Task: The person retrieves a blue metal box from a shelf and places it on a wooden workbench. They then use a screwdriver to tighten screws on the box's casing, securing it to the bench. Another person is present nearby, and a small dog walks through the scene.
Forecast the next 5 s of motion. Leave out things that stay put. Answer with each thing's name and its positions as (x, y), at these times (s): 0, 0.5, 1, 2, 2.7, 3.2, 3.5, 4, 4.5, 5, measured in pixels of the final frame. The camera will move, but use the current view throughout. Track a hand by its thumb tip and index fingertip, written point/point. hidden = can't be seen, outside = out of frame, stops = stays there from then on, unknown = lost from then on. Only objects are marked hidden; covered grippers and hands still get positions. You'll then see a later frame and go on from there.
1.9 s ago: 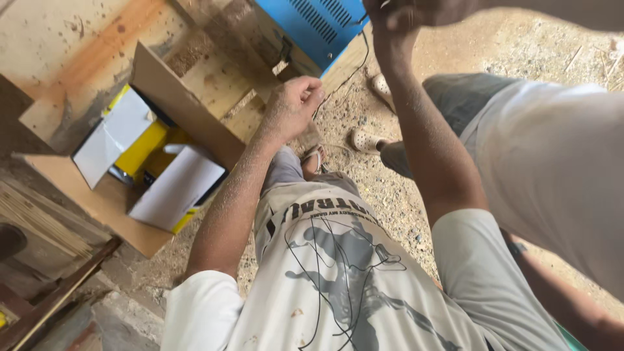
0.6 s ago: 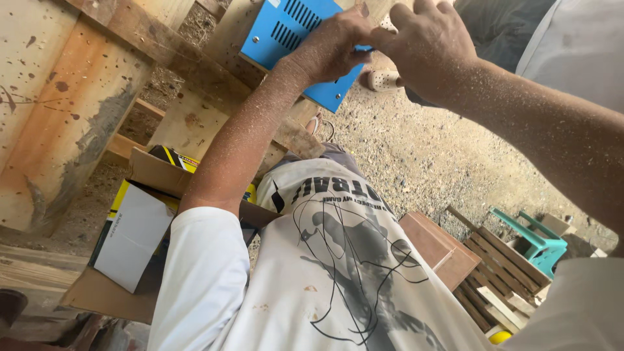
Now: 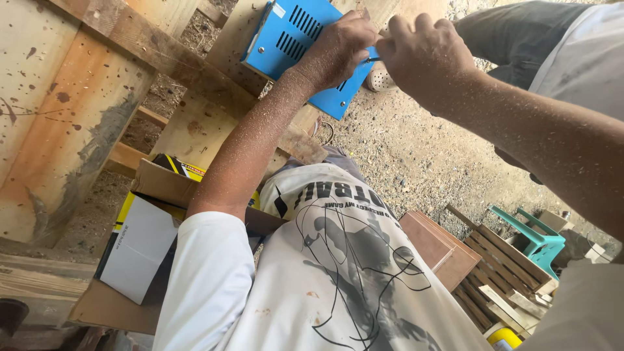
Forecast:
black-handled screwdriver: (373, 59) (368, 60) hidden hidden hidden hidden (442, 106) (404, 138) (398, 141) (399, 143)
left hand: (371, 50)/(377, 44) (364, 48)/(375, 42) (364, 52)/(369, 50) (376, 64)/(381, 46) (376, 59)/(378, 44) (358, 53)/(357, 33) (362, 65)/(368, 52) (365, 60)/(369, 50) (358, 60)/(359, 51) (366, 61)/(371, 49)
right hand: (416, 73)/(404, 41) (407, 75)/(399, 42) (401, 78)/(394, 41) (375, 58)/(369, 25) (408, 79)/(394, 61) (453, 43)/(457, 44) (444, 107)/(451, 111) (404, 147)/(410, 142) stops

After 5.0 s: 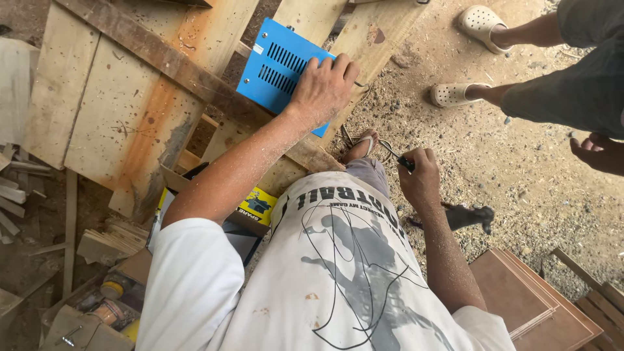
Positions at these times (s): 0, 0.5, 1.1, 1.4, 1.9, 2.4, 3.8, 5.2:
black-handled screwdriver: (399, 159) (397, 158) (326, 58) (268, 31) (267, 28) (266, 29) hidden hidden
left hand: (343, 80)/(344, 70) (343, 72)/(338, 69) (222, 46)/(227, 48) (253, 41)/(255, 29) (252, 38)/(259, 29) (254, 37)/(260, 26) (264, 26)/(265, 27) (261, 40)/(254, 37)
right hand: (400, 164)/(407, 159) (398, 169)/(406, 161) (334, 64)/(351, 64) (275, 24)/(298, 26) (274, 14)/(301, 14) (274, 13)/(300, 15) (262, 28)/(253, 9) (262, 41)/(246, 18)

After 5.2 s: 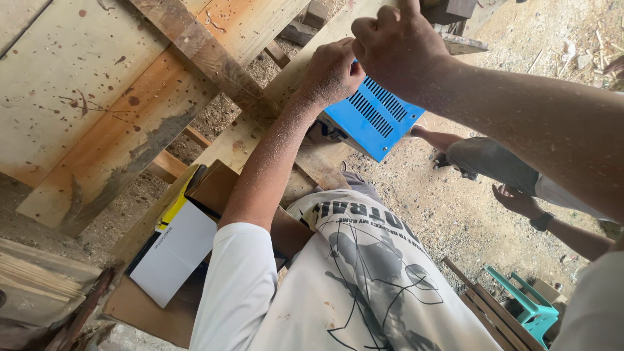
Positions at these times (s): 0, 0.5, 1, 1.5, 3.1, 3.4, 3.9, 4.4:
black-handled screwdriver: hidden hidden hidden (398, 61) (424, 183) (418, 191) (420, 193) (433, 166)
left hand: (359, 60)/(358, 56) (361, 60)/(357, 59) (364, 59)/(359, 56) (370, 48)/(355, 44) (376, 55)/(377, 32) (359, 54)/(349, 44) (375, 36)/(363, 48) (354, 109)/(348, 122)
right hand: (387, 68)/(380, 41) (384, 72)/(374, 45) (384, 68)/(372, 38) (425, 72)/(445, 52) (427, 198)/(429, 192) (422, 205)/(423, 197) (424, 204)/(424, 196) (437, 177)/(447, 176)

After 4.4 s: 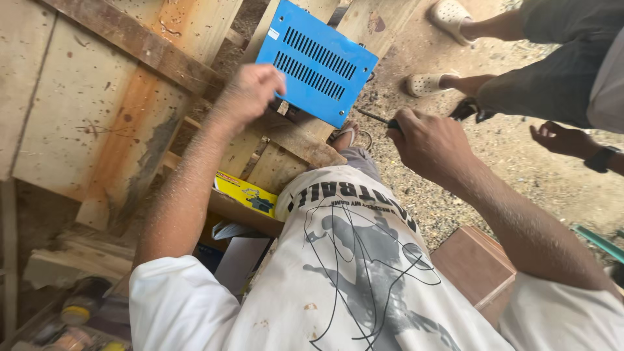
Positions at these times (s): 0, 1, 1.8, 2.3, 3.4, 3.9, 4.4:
black-handled screwdriver: (383, 121) (350, 114) hidden hidden (343, 120) stops
left hand: (280, 79)/(278, 94) (309, 126)/(301, 125) (339, 118)/(340, 120) (351, 116)/(338, 125) (349, 119)/(337, 121) stops
right hand: (389, 133)/(403, 128) (355, 118)/(377, 123) (332, 127)/(355, 114) (360, 134)/(338, 113) (358, 122)/(356, 112) (360, 123)/(370, 120) (365, 134)/(377, 124)

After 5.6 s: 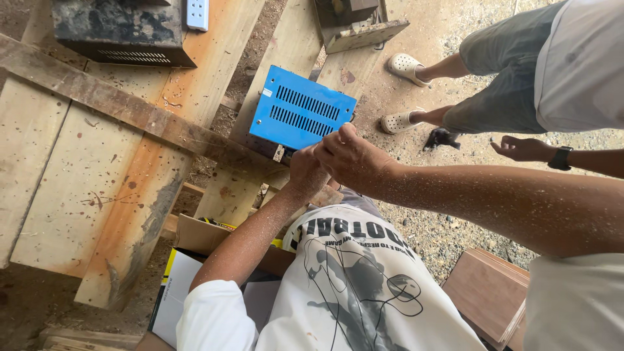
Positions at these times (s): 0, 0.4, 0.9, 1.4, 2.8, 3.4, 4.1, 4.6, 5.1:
black-handled screwdriver: hidden hidden (378, 166) (409, 239) (396, 236) (361, 144) (266, 115) (269, 118) hidden
left hand: (336, 153)/(328, 155) (333, 157)/(327, 155) (332, 146)/(327, 148) (345, 149)/(336, 151) (332, 129)/(331, 141) (243, 132)/(249, 132) (259, 117)/(269, 114) (261, 121)/(265, 116) (264, 125)/(273, 121)
right hand: (350, 164)/(339, 152) (352, 166)/(341, 152) (393, 170)/(390, 163) (413, 252)/(409, 247) (398, 244)/(395, 241) (369, 147)/(369, 143) (273, 113)/(290, 104) (273, 110)/(290, 108) (267, 110)/(272, 108)

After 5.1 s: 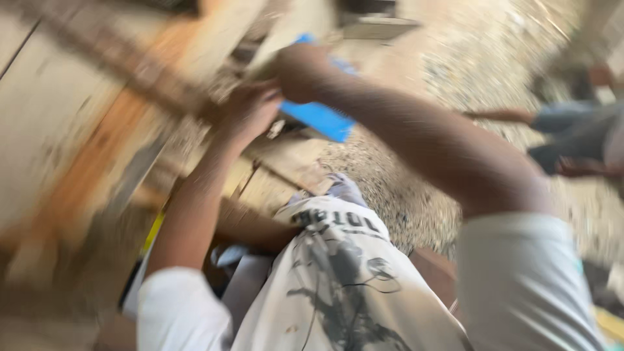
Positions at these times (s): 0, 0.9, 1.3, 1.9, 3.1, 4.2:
left hand: (275, 94)/(286, 90) (292, 107)/(287, 102) (277, 103)/(271, 96) (282, 90)/(277, 73) (287, 76)/(272, 67) (270, 79)/(264, 70)
right hand: (278, 79)/(282, 78) (231, 70)/(229, 77) (260, 76)/(256, 83) (288, 81)/(280, 69) (281, 77)/(282, 63) (271, 85)/(273, 62)

